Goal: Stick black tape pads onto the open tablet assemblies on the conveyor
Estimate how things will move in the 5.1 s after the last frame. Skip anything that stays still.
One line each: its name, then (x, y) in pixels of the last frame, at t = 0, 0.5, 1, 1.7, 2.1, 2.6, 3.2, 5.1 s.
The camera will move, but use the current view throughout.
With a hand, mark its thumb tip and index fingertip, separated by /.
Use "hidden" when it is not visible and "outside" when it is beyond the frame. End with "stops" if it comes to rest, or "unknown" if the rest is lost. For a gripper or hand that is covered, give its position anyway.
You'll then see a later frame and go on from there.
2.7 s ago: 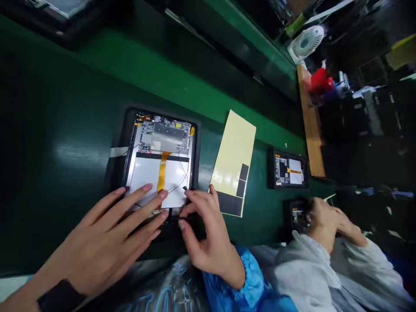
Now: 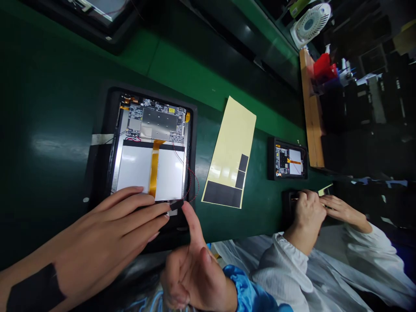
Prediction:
left hand: (155, 228)/(166, 230) (152, 224)/(174, 222) (145, 248)/(154, 232) (165, 226)/(169, 205) (179, 194)/(189, 206) (178, 193)/(179, 203) (175, 191)/(179, 200) unknown
right hand: (207, 242)/(173, 199) (203, 237)/(179, 199) (204, 242)/(178, 200) (204, 248)/(178, 203) (203, 258)/(179, 204) (192, 248)/(185, 207) (166, 255)/(173, 204) unknown

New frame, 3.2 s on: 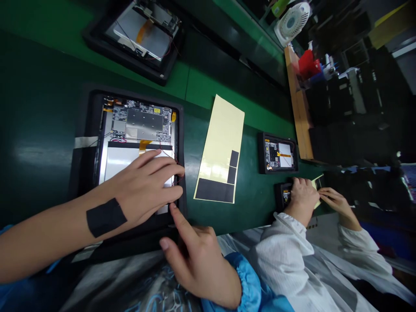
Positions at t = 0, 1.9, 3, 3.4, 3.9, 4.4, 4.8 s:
small black tape pad: hidden hidden (265, 131) (232, 140) (233, 157) (192, 155) (195, 152)

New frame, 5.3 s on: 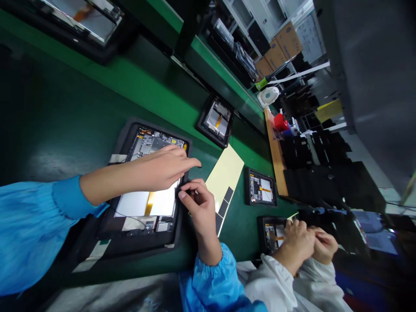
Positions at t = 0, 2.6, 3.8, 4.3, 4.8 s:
open tablet assembly in black tray: (150, 191) hidden (206, 62) stops
open tablet assembly in black tray: (218, 120) (218, 120) (256, 109) (167, 184) (137, 197)
yellow backing sheet with black tape pads: (223, 184) (223, 184) (223, 184) (223, 184) (216, 176)
small black tape pad: (200, 167) hidden (149, 103) (133, 95) (124, 101)

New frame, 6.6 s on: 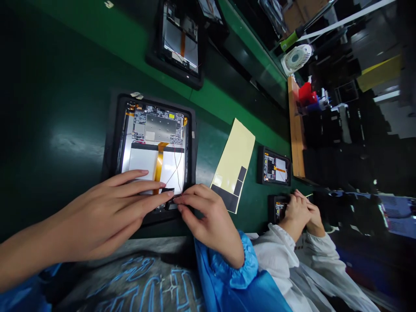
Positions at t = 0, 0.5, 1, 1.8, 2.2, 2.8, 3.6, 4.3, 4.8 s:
small black tape pad: (168, 191) (168, 190) (169, 193) (175, 195) (181, 195) (182, 199) (164, 200) (171, 199) (172, 199)
left hand: (146, 218)/(170, 196) (148, 218)/(170, 196) (138, 221)/(172, 204) (156, 224)/(180, 202) (157, 218)/(187, 198) (165, 213)/(187, 184) (156, 207)/(163, 202) (161, 222)/(171, 215) (159, 223)/(171, 217)
right hand: (182, 204)/(169, 208) (181, 201)/(170, 207) (184, 206)/(175, 205) (180, 203)/(175, 198) (188, 198)/(182, 182) (182, 203)/(187, 205) (196, 190)/(198, 197) (177, 200)/(181, 208) (173, 198)/(178, 203)

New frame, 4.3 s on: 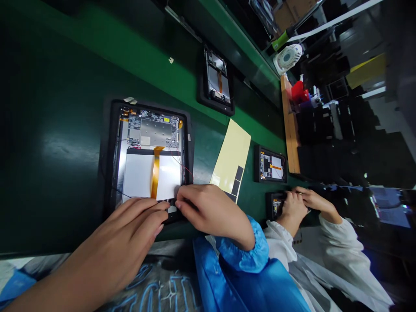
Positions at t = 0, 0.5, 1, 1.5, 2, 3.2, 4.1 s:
small black tape pad: (169, 203) (170, 202) (170, 202) (171, 202) (200, 167) (201, 179) (202, 192)
left hand: (160, 227)/(169, 218) (158, 228)/(169, 221) (149, 221)/(169, 216) (156, 201)/(165, 206) (181, 193)/(196, 168) (175, 192)/(197, 180) (180, 193)/(194, 198)
right hand: (175, 203)/(179, 211) (171, 201)/(176, 206) (172, 198)/(177, 206) (180, 201)/(181, 215) (182, 202)/(181, 214) (183, 206)/(178, 209) (183, 207)/(176, 207)

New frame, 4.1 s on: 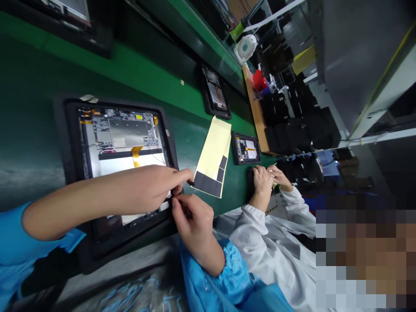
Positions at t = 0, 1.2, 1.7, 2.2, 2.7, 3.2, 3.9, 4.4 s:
small black tape pad: (190, 182) hidden (188, 173) (186, 168) (186, 167) (189, 165) (204, 156) (192, 166)
right hand: (175, 201)/(168, 203) (171, 201)/(170, 205) (170, 197)/(177, 196) (158, 222)/(162, 199) (163, 220)/(168, 196) (204, 175)/(200, 165) (208, 161)/(208, 167) (195, 167)/(197, 173)

